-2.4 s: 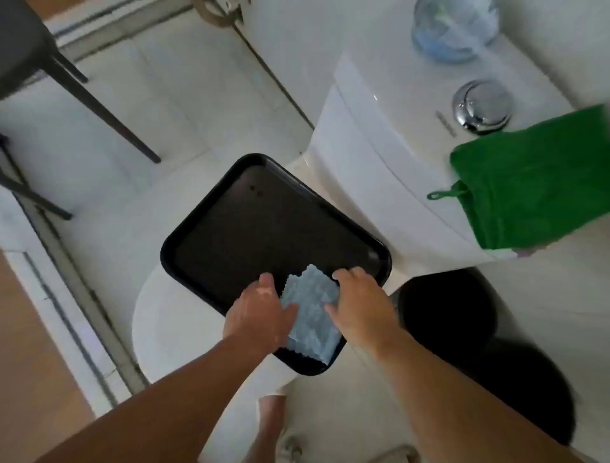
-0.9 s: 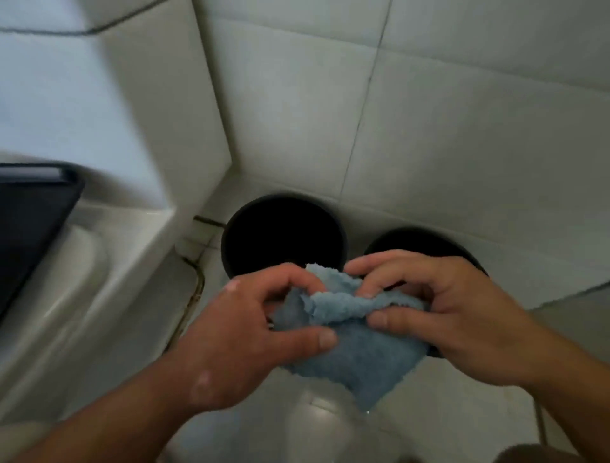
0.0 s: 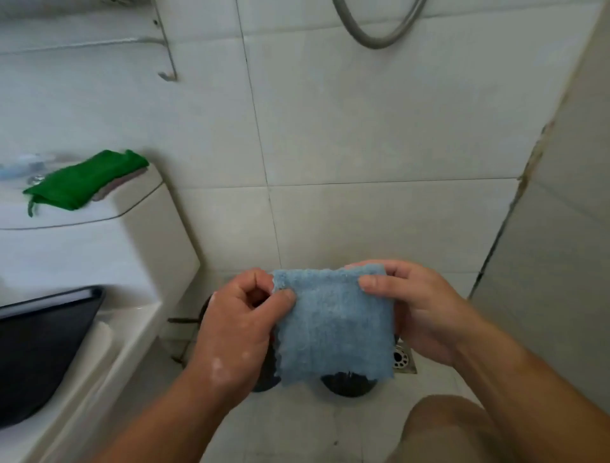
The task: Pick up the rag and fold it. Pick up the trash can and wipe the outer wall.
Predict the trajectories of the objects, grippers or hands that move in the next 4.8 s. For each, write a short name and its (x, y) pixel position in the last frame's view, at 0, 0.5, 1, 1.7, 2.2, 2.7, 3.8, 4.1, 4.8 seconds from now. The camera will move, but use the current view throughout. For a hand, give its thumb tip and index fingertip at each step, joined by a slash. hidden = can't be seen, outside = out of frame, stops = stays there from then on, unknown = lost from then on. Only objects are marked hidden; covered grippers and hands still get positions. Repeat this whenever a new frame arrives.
light blue rag: (334, 325) (392, 323) (414, 359) (418, 367) (388, 360) (378, 341) (374, 339) (349, 347) (329, 338)
smaller black trash can: (349, 382) (349, 382) (349, 382) (376, 291) (337, 326) (327, 324) (331, 329) (328, 327) (325, 325)
left hand: (298, 292)/(281, 305) (381, 319)/(386, 311) (389, 348)/(380, 336) (354, 328)/(364, 331) (304, 350)/(313, 348) (307, 349)/(315, 347) (304, 346)/(302, 345) stops
right hand: (358, 291)/(341, 279) (389, 312)/(385, 307) (411, 345)/(411, 342) (410, 352)/(417, 341) (383, 351)/(382, 335) (374, 343)/(377, 329) (373, 348)/(375, 331) (352, 360)/(347, 341) (333, 339)/(324, 326)

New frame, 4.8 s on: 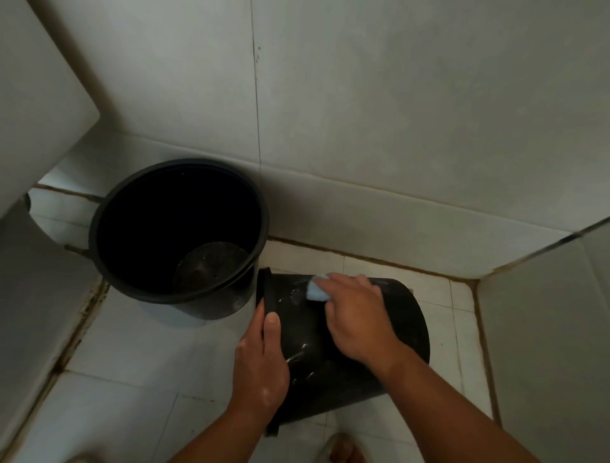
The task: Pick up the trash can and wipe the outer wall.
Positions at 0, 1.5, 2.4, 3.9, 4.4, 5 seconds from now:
light blue rag: (318, 289) (370, 306) (292, 300) (364, 298) (298, 310) (395, 292)
smaller black trash can: (335, 346) (334, 340) (339, 335) (332, 333) (341, 337) (336, 328)
left hand: (270, 309)/(270, 290) (268, 295)/(272, 281) (269, 298)/(278, 283) (270, 285)/(271, 269) (269, 290)/(270, 276) (269, 315)/(268, 288)
right hand: (324, 293)/(313, 268) (377, 328)/(371, 294) (293, 321)/(278, 299) (366, 314)/(366, 294) (286, 340)/(292, 305) (400, 295)/(400, 284)

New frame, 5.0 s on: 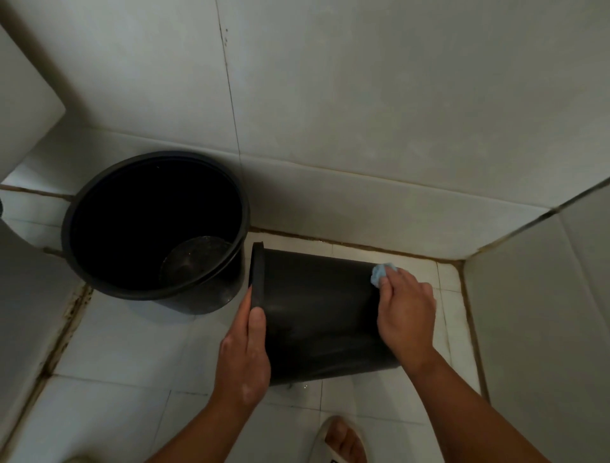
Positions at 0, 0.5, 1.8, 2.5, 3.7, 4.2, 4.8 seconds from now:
light blue rag: (381, 276) (290, 305) (402, 290) (407, 294) (314, 276) (340, 277) (363, 278)
smaller black trash can: (324, 315) (336, 324) (330, 324) stops
left hand: (255, 305)/(253, 279) (261, 285)/(271, 273) (262, 279)/(262, 261) (264, 273)/(262, 255) (260, 281)/(253, 258) (259, 281)/(254, 258) (260, 274)/(255, 255)
right hand: (386, 278)/(386, 268) (292, 341)/(277, 311) (407, 300)/(407, 289) (412, 298)/(412, 288) (310, 289)/(312, 265) (337, 291)/(343, 267) (358, 293)/(366, 272)

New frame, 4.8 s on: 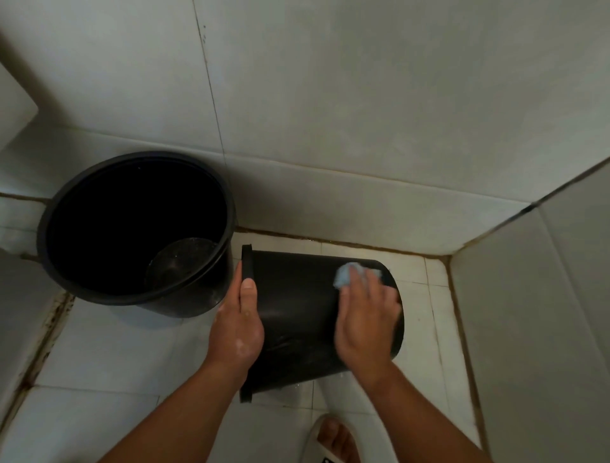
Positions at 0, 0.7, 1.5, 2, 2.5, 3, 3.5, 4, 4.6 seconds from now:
light blue rag: (351, 276) (401, 292) (398, 284) (372, 307) (370, 309) (381, 289) (296, 296) (336, 296) (376, 287)
right hand: (346, 290)/(354, 269) (399, 289)/(400, 264) (409, 268)/(407, 259) (351, 342)/(366, 289) (376, 288)/(379, 282) (381, 282)/(383, 266) (286, 303)/(291, 282) (333, 279)/(347, 250) (381, 266)/(381, 264)

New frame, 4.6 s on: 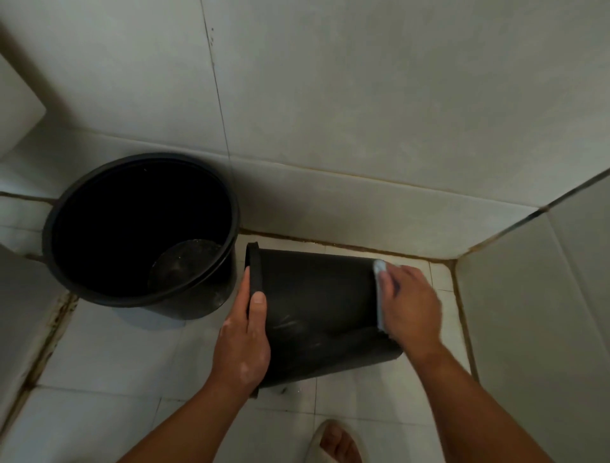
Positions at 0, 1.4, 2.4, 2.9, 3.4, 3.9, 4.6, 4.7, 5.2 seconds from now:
light blue rag: (381, 291) (299, 322) (301, 306) (373, 280) (307, 278) (316, 290) (299, 290) (288, 303) (298, 306)
left hand: (257, 289)/(248, 262) (250, 284)/(251, 262) (251, 283)/(251, 262) (252, 296)/(245, 267) (247, 280)/(249, 257) (248, 275)/(243, 256) (247, 278)/(245, 257) (248, 276)/(242, 258) (251, 273)/(247, 256)
right hand: (386, 270)/(386, 268) (282, 364)/(265, 340) (287, 337)/(290, 300) (379, 264)/(375, 272) (303, 293)/(298, 270) (307, 315)/(298, 288) (282, 305)/(284, 281) (270, 330)/(266, 300) (283, 332)/(281, 300)

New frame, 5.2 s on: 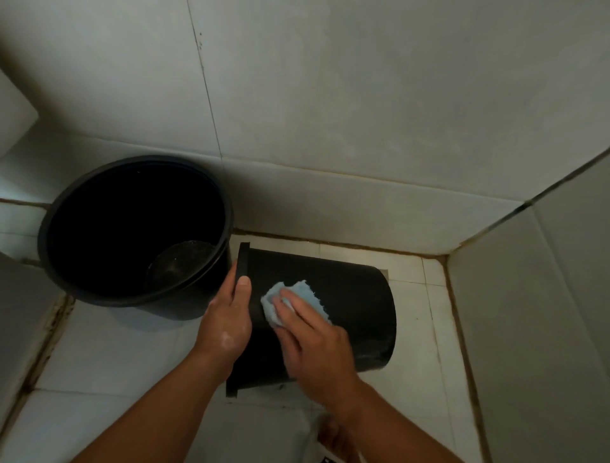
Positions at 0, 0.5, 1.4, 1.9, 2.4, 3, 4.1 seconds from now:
light blue rag: (292, 302) (301, 292) (287, 266) (287, 280) (290, 289) (291, 310) (359, 297)
right hand: (277, 327)/(274, 297) (287, 310)/(289, 280) (285, 282)/(279, 258) (272, 298)/(267, 273) (275, 308)/(271, 288) (280, 336)/(274, 307) (359, 303)/(363, 283)

